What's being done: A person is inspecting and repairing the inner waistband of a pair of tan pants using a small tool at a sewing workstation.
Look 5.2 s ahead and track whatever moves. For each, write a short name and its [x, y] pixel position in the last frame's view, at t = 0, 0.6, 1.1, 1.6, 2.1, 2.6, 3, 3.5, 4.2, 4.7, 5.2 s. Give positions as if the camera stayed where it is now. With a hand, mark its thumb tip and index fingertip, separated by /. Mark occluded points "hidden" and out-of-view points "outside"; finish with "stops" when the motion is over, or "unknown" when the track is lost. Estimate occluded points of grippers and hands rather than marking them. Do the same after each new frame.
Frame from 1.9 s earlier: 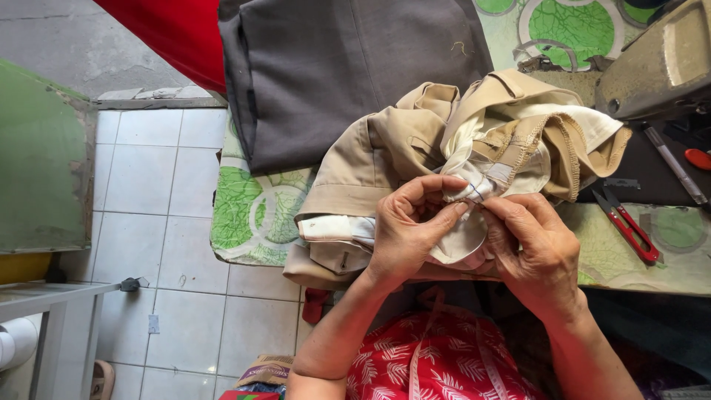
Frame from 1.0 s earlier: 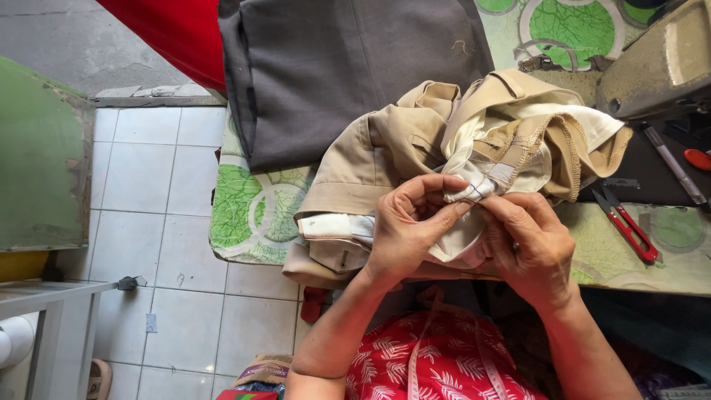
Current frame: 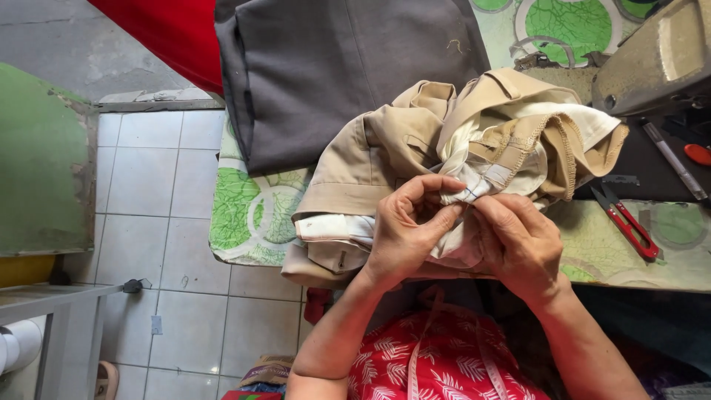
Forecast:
red thread snips: [628, 223] [628, 223] [628, 223] [562, 222] [504, 221] [476, 205] [476, 206] [472, 206] [541, 178] [541, 210] [572, 210]
left hand: [464, 205]/[461, 182] [465, 205]/[463, 185] [464, 207]/[452, 196] [463, 204]/[452, 187] [466, 209]/[457, 189] stops
right hand: [473, 206]/[470, 202] [480, 208]/[476, 205] [596, 214]/[594, 210] [615, 208]/[617, 192] [510, 230]/[505, 211] [480, 214]/[482, 200] [477, 213]/[480, 199] [466, 207]/[466, 201] [499, 164]/[515, 152] [505, 190]/[512, 186] [531, 183]/[540, 168]

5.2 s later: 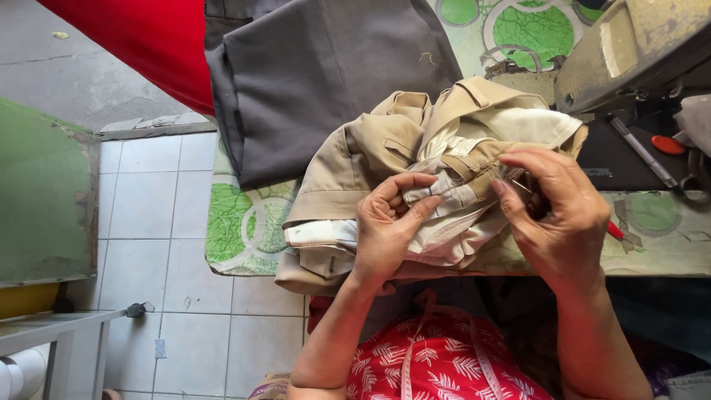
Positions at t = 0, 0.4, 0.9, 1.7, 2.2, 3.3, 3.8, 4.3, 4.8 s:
red thread snips: [527, 194] [562, 195] [541, 205] [544, 231] stops
red-handled seam ripper: [614, 230] [614, 230] [614, 230] [582, 197] [506, 231] [447, 217] [433, 203] stops
right hand: [498, 176]/[504, 160] [526, 179]/[553, 148] [556, 226]/[555, 198] [585, 206]/[589, 194] [505, 238]/[503, 221] [466, 226]/[463, 209] stops

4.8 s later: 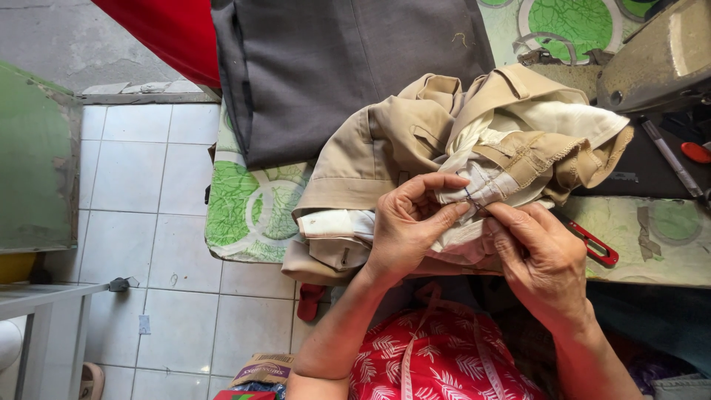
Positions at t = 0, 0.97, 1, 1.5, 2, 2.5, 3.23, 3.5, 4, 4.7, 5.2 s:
red-handled seam ripper: [482, 208] [491, 233] [493, 220] [482, 201] [483, 202] [485, 202] hidden hidden hidden hidden hidden
right hand: [491, 224]/[489, 206] [499, 229]/[495, 221] [504, 225]/[500, 217] [493, 215]/[493, 200] [495, 217]/[495, 201] [498, 216]/[492, 200] [486, 204]/[483, 200] [485, 208]/[482, 204] [487, 209]/[483, 202] [497, 220]/[489, 199] [480, 201]/[475, 197]

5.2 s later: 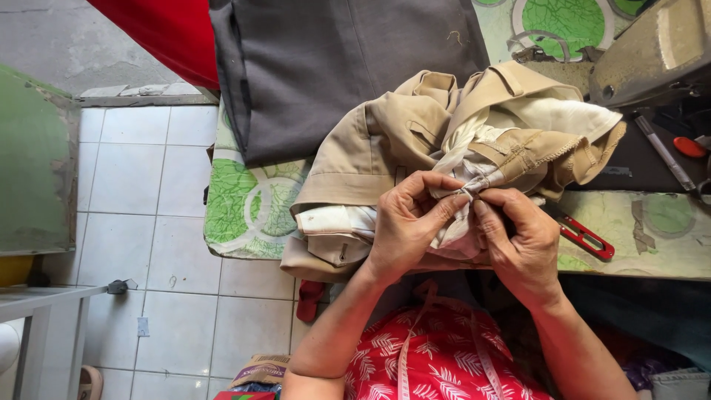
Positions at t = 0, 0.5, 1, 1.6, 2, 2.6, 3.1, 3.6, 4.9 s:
red thread snips: [581, 234] [581, 234] [581, 234] [581, 234] [581, 234] [544, 219] [513, 205] [489, 190] [479, 184]
right hand: [478, 199]/[472, 196] [480, 200]/[477, 198] [479, 195]/[471, 199] [536, 251]/[531, 236] [578, 211]/[581, 205] [593, 207]/[595, 194] [497, 224]/[501, 206] [485, 210]/[488, 194] [476, 206]/[479, 194]

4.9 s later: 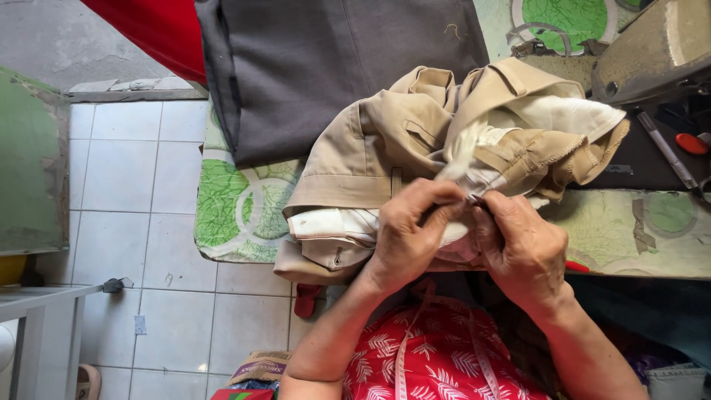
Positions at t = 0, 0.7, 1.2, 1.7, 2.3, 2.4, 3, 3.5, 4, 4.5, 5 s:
red thread snips: [480, 201] [582, 197] [611, 217] stops
red-handled seam ripper: [577, 267] [577, 267] [543, 244] [600, 251] [564, 178] [566, 171] [529, 173] [502, 174] [498, 179] [492, 178] [496, 187]
left hand: [460, 200]/[463, 196] [457, 199]/[453, 185] [466, 188]/[456, 181] [468, 187]/[459, 179] [481, 178]/[470, 173] [485, 177]/[477, 156] [475, 172]/[471, 159] [472, 173]/[469, 152] [473, 173]/[471, 153] [473, 175]/[471, 156] [478, 179]/[472, 157]
right hand: [475, 210]/[479, 197] [599, 215]/[583, 185] [534, 250]/[544, 238] [557, 240]/[567, 222] [503, 165]/[500, 143] [497, 163]/[497, 138] [546, 170]/[534, 149] [502, 190]/[497, 180] [501, 194]/[497, 188] stops

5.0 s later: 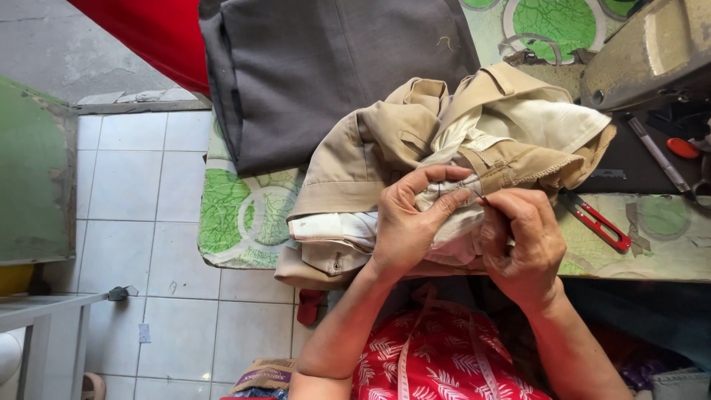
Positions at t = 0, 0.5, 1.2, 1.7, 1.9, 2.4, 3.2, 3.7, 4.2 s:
left hand: [470, 192]/[465, 170] [470, 192]/[466, 171] [472, 198]/[471, 180] [470, 198]/[467, 180] [469, 198]/[468, 182] [471, 195]/[468, 179] [471, 192]/[466, 183] stops

